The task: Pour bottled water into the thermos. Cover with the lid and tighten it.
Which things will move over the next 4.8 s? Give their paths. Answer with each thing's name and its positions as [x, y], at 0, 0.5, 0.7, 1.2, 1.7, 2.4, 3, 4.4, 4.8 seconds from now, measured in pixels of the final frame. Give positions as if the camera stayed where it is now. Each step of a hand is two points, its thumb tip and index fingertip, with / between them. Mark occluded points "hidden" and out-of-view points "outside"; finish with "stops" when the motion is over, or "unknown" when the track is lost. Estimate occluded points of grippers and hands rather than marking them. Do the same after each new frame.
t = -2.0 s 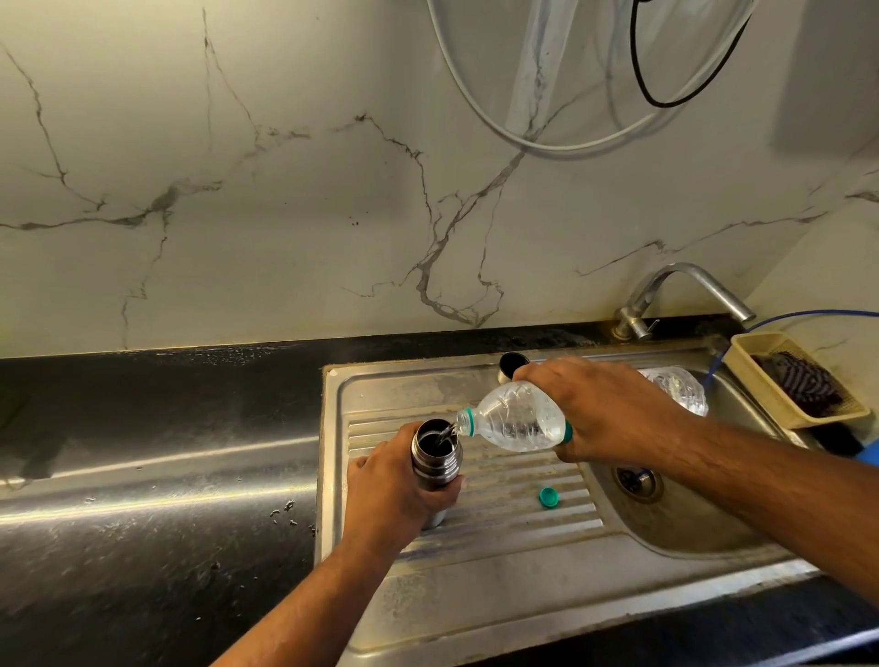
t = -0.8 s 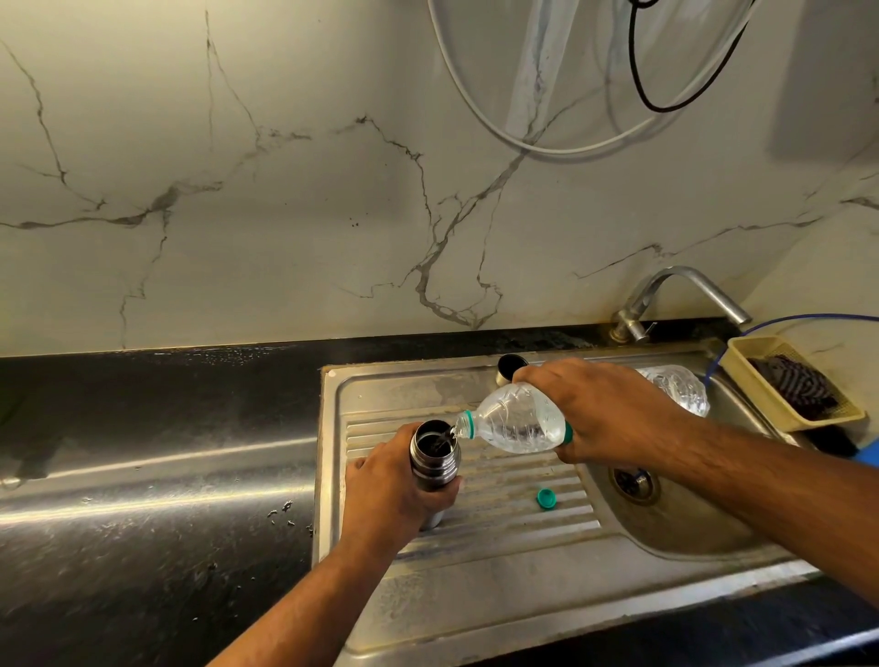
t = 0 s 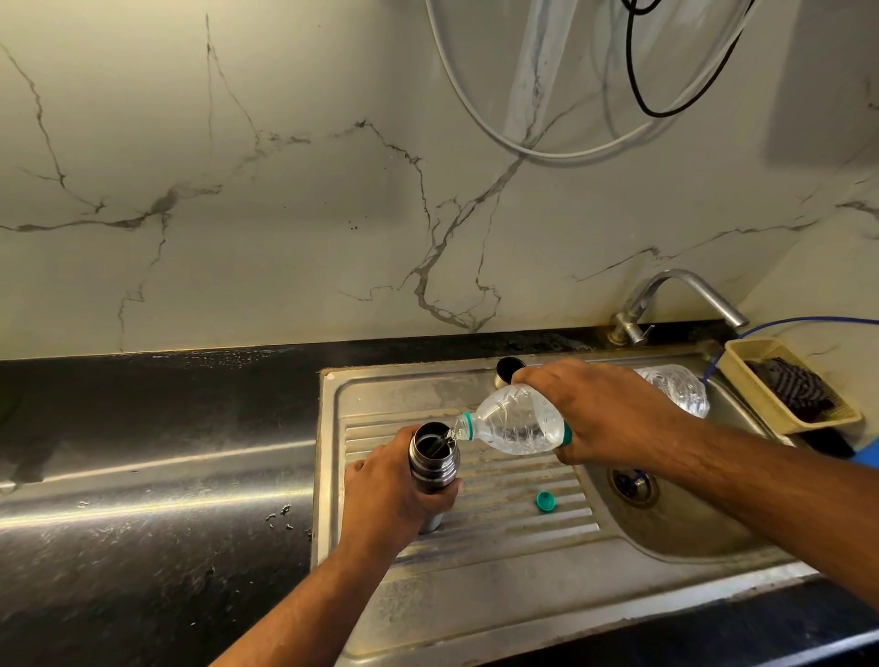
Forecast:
clear plastic water bottle: [577, 411] [576, 409] [577, 409] [579, 408] [580, 408] [571, 409] [541, 471] [562, 547] [552, 543]
teal bottle cap: [545, 502] [545, 502] [545, 502] [545, 502] [545, 502] [545, 502] hidden [556, 503] [553, 484]
left hand: [465, 481]/[430, 426] [464, 481]/[431, 427] [465, 481]/[432, 428] [466, 483]/[430, 427] [465, 485]/[431, 428] [464, 483]/[430, 429] [465, 491]/[425, 426] [592, 552]/[552, 484] [579, 543]/[544, 481]
right hand: [534, 449]/[502, 363] [532, 447]/[503, 361] [531, 448]/[502, 361] [534, 446]/[503, 360] [536, 444]/[504, 360] [531, 449]/[505, 360] [510, 497]/[520, 414] [554, 512]/[532, 477] [540, 493]/[528, 474]

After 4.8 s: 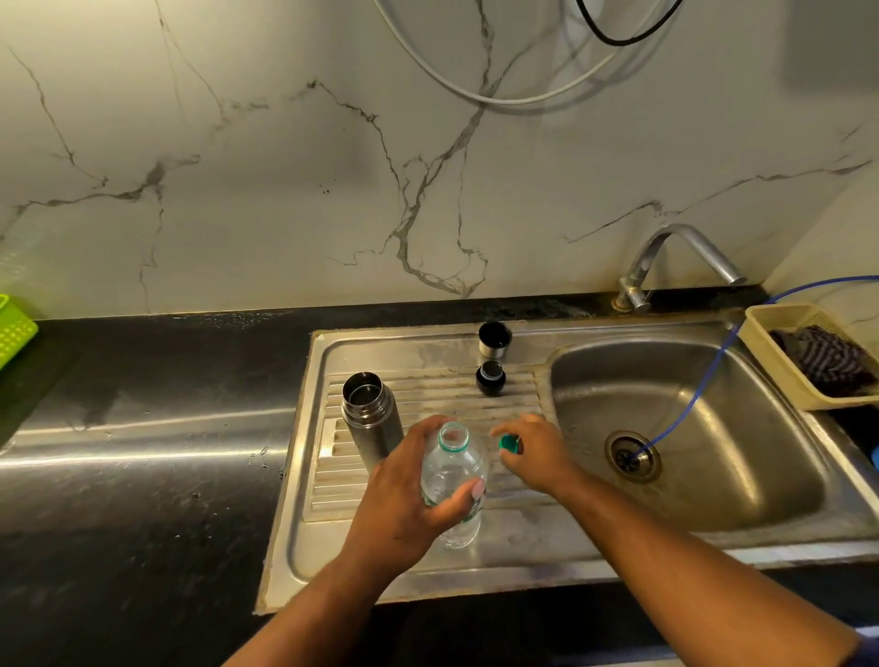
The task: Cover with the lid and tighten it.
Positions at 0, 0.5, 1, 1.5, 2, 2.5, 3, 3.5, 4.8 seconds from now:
clear plastic water bottle: [455, 484] [457, 485] [456, 487] [454, 486] [449, 486] [455, 492] [458, 492] [462, 494] [190, 392]
teal bottle cap: [510, 443] [450, 420] [449, 433] [443, 436] [441, 436] [453, 451] [456, 446] [453, 450] [129, 329]
left hand: [482, 486]/[457, 426] [488, 480]/[455, 414] [487, 488]/[450, 413] [485, 493]/[448, 414] [484, 492]/[449, 413] [494, 516]/[468, 425] [495, 518]/[467, 433] [498, 514]/[463, 448] [200, 377]/[158, 339]
right hand: [501, 451]/[491, 433] [461, 439]/[460, 417] [450, 451]/[443, 408] [456, 442]/[443, 411] [453, 446]/[441, 414] [448, 462]/[434, 421] [444, 458]/[438, 429] [448, 455]/[436, 439] [345, 414]/[340, 391]

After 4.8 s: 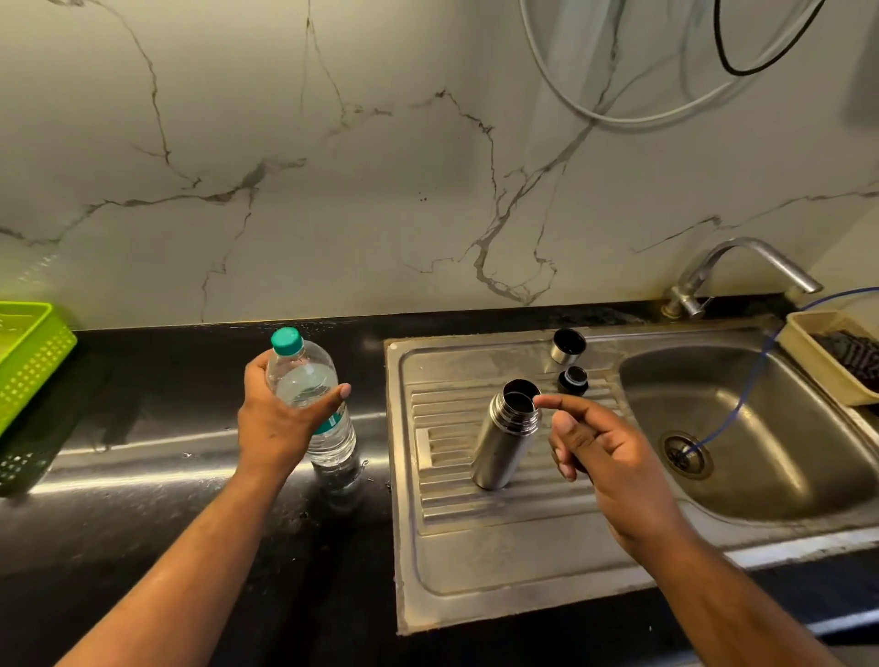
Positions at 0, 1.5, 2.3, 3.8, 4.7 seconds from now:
black thermos stopper: [573, 381] [570, 384] [581, 348] [522, 405] [512, 396]
left hand: [345, 389]/[285, 350] [552, 431]/[514, 385] [564, 422]/[522, 380] [552, 434]/[512, 381] [552, 435]/[510, 381]
right hand: [560, 422]/[538, 400] [566, 398]/[560, 361] [578, 359]/[582, 317] [529, 417]/[490, 385] [499, 421]/[509, 376]

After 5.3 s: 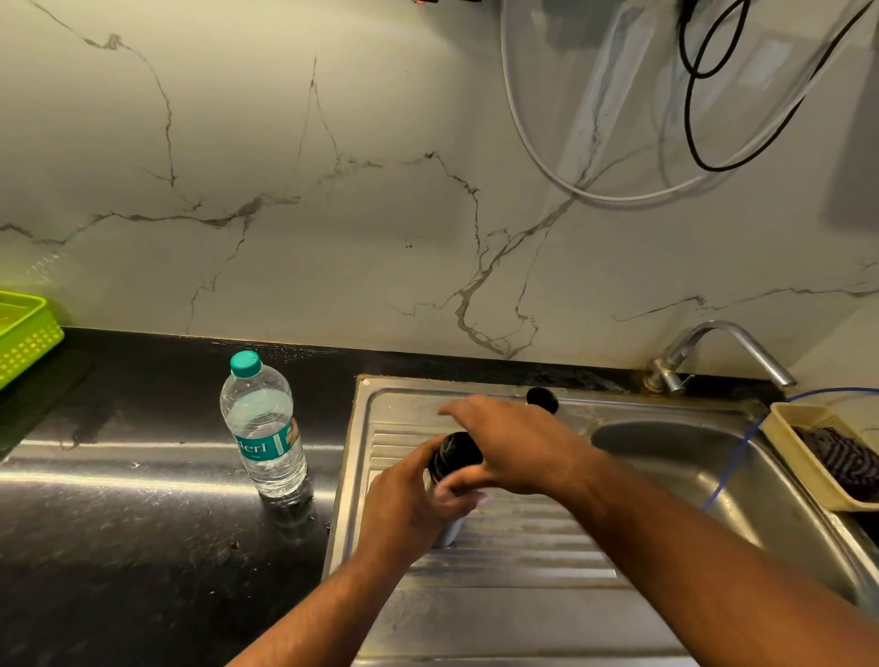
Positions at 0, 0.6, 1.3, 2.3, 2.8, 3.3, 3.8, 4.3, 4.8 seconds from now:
steel thermos body: [446, 505] [444, 504] [440, 505] [446, 500] [454, 492] [461, 484] [469, 476] [464, 486] [453, 499]
steel thermos cup lid: [541, 402] [541, 402] [541, 402] [541, 402] [541, 402] [542, 401] [530, 403] [543, 433] [485, 425]
left hand: [488, 500]/[456, 437] [477, 502]/[453, 442] [469, 506]/[470, 468] [498, 482]/[475, 456] [482, 488]/[466, 456] [494, 500]/[463, 438] [497, 499]/[457, 430] [498, 487]/[472, 430] [493, 492]/[469, 440]
right hand: [439, 485]/[440, 420] [427, 466]/[438, 435] [422, 477]/[440, 443] [429, 453]/[442, 446] [426, 452]/[436, 432] [530, 413]/[535, 393] [529, 422]/[526, 394] [550, 404]/[535, 430] [481, 453]/[467, 396]

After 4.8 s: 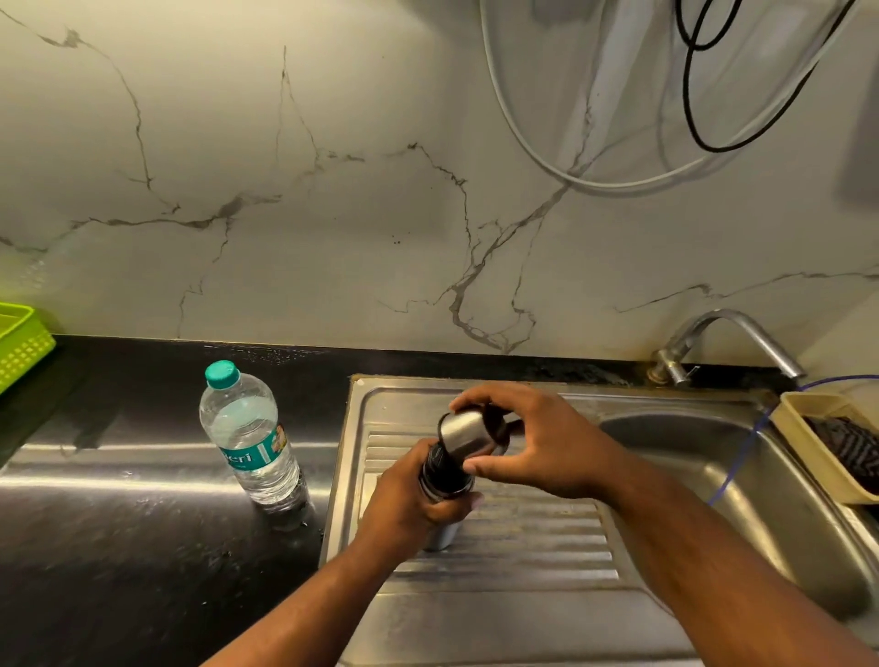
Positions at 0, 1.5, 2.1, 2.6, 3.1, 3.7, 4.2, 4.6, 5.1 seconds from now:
steel thermos body: [442, 507] [432, 519] [434, 517] [434, 520] [436, 519] [438, 520] [437, 521] [438, 522] [470, 522]
steel thermos cup lid: [472, 432] [430, 474] [438, 469] [433, 474] [439, 478] [442, 481] [437, 479] [431, 468] [483, 422]
left hand: [484, 500]/[460, 445] [483, 509]/[457, 463] [484, 506]/[459, 460] [484, 505]/[457, 466] [477, 505]/[455, 456] [472, 504]/[451, 469] [481, 507]/[455, 467] [462, 511]/[448, 466] [496, 498]/[499, 430]
right hand: [467, 464]/[451, 403] [416, 507]/[401, 434] [430, 490]/[419, 431] [424, 486]/[431, 449] [451, 499]/[407, 454] [452, 509]/[408, 443] [431, 501]/[413, 446] [402, 476]/[418, 441] [450, 451]/[427, 362]

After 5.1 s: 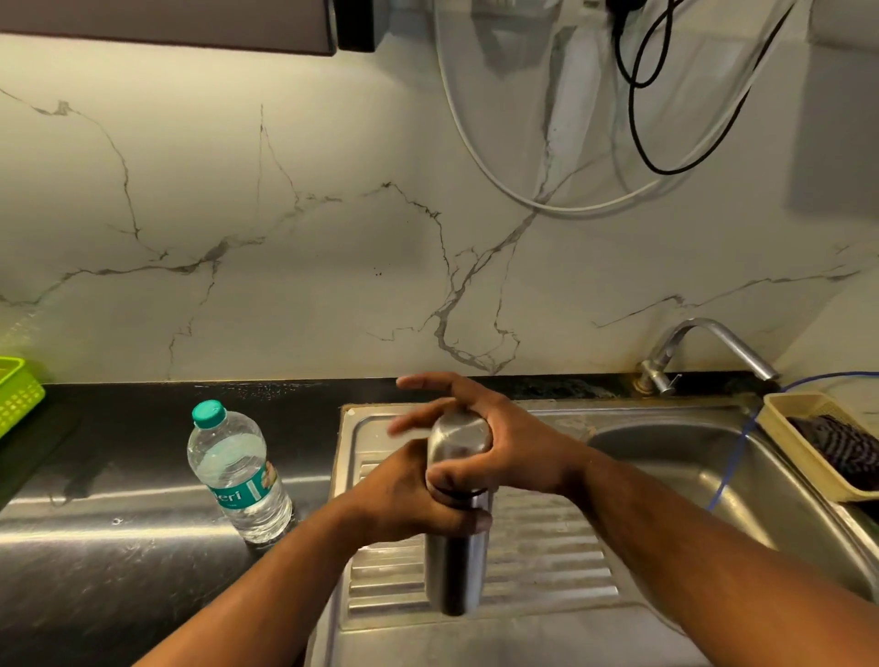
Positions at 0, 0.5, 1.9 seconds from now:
steel thermos body: [457, 543] [490, 499] [432, 409]
steel thermos cup lid: [460, 443] [481, 417] [419, 366]
left hand: [481, 517]/[481, 450] [505, 467]/[501, 436] [454, 393]/[409, 365]
right hand: [431, 474]/[406, 388] [443, 436]/[455, 391] [536, 420]/[536, 405]

